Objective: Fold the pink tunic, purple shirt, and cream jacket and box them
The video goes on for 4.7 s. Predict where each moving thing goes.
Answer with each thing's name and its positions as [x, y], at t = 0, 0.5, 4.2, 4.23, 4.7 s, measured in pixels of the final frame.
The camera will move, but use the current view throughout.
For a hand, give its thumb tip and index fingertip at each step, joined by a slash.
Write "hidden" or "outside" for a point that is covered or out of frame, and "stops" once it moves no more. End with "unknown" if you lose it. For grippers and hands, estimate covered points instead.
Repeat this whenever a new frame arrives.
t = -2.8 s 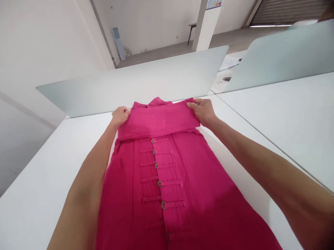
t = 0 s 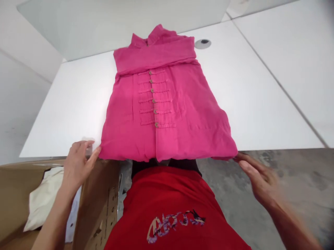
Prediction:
pink tunic: [161, 104] [159, 107] [162, 87] [162, 85] [163, 89]
left hand: [98, 149]/[96, 145] [105, 155]/[102, 157] unknown
right hand: [236, 161]/[228, 159] [217, 166]/[213, 162] [184, 20]/[183, 23] [185, 14]/[184, 18] [189, 29]/[189, 27]

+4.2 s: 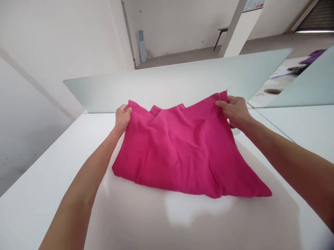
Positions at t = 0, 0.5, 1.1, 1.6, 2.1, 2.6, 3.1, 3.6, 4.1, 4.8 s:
pink tunic: [180, 149] [180, 150] [181, 149] [175, 145] [168, 177] [180, 249] [180, 234] [178, 231] outside outside
right hand: [215, 102]/[215, 104] [217, 110]/[218, 109] [226, 116]/[231, 112] [204, 123]/[212, 116] [181, 177]/[182, 153] [204, 222]/[194, 191] [177, 160]/[171, 143] [183, 163]/[178, 144] [202, 213]/[199, 170] outside

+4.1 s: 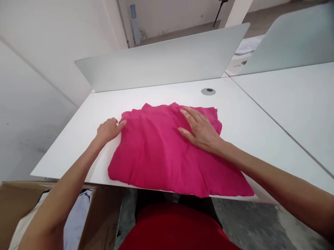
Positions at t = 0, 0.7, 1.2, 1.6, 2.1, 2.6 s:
left hand: [126, 121]/[119, 123] [123, 152]/[119, 154] [117, 153]/[117, 154] [115, 155]/[115, 156] [168, 151]/[169, 135] [146, 155]/[142, 138]
right hand: [182, 126]/[182, 108] [225, 146]/[230, 153] [228, 154]/[230, 161] [231, 157]/[237, 164] [195, 150]/[191, 132] [182, 156]/[178, 136]

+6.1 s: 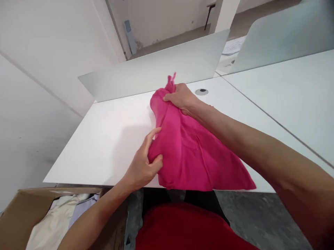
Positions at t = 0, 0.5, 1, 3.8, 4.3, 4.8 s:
pink tunic: [187, 146] [163, 151] [169, 151] [134, 155] [125, 166] [133, 153]
left hand: [161, 156]/[160, 130] [115, 163]/[111, 152] [126, 125]/[126, 122] unknown
right hand: [170, 99]/[172, 96] [123, 122]/[130, 118] unknown

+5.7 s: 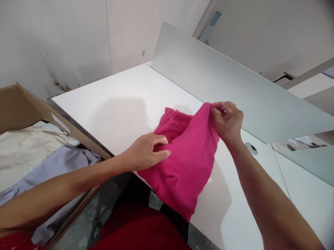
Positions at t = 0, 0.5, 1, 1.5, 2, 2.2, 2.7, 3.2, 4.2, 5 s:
pink tunic: [183, 158] [179, 157] [181, 156] [182, 157] [179, 154] [177, 147] [184, 151] [189, 155] [191, 156] [183, 160]
left hand: [169, 151]/[161, 155] [147, 151]/[143, 153] [170, 162]/[172, 145] [172, 143]/[168, 136] [182, 119]/[181, 122] [168, 117]/[167, 120] [157, 147]/[144, 147] [157, 147]/[151, 147] [135, 171]/[133, 172] [158, 158]/[149, 156]
right hand: [214, 109]/[208, 110] [181, 115]/[179, 109] [177, 154]/[178, 135] [210, 149]/[207, 136] [212, 145]/[207, 144] [207, 143]/[206, 141] [189, 197]/[192, 182] [191, 189]/[187, 189] [182, 205]/[177, 195] [196, 139]/[191, 129]

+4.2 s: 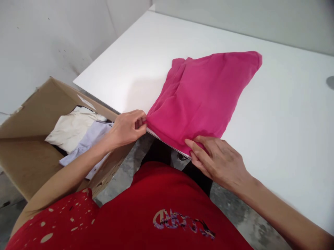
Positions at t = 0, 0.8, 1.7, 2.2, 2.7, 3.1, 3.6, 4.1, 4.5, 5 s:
pink tunic: [201, 101] [194, 110] [187, 112] [184, 113] [199, 102] [194, 103] [194, 113] [176, 119] [92, 112] [46, 130]
left hand: [144, 126]/[142, 127] [165, 113]/[157, 113] [148, 110]/[145, 117] [178, 88]/[167, 84] [179, 82]/[175, 87] [176, 86]/[164, 87] [183, 102]/[172, 102] [158, 108]/[163, 97] [65, 112]/[74, 101] [15, 139]/[28, 125]
right hand: [194, 151]/[186, 142] [210, 81]/[204, 72] [184, 62]/[182, 65] [192, 58]/[192, 49] [233, 98]/[234, 99] unknown

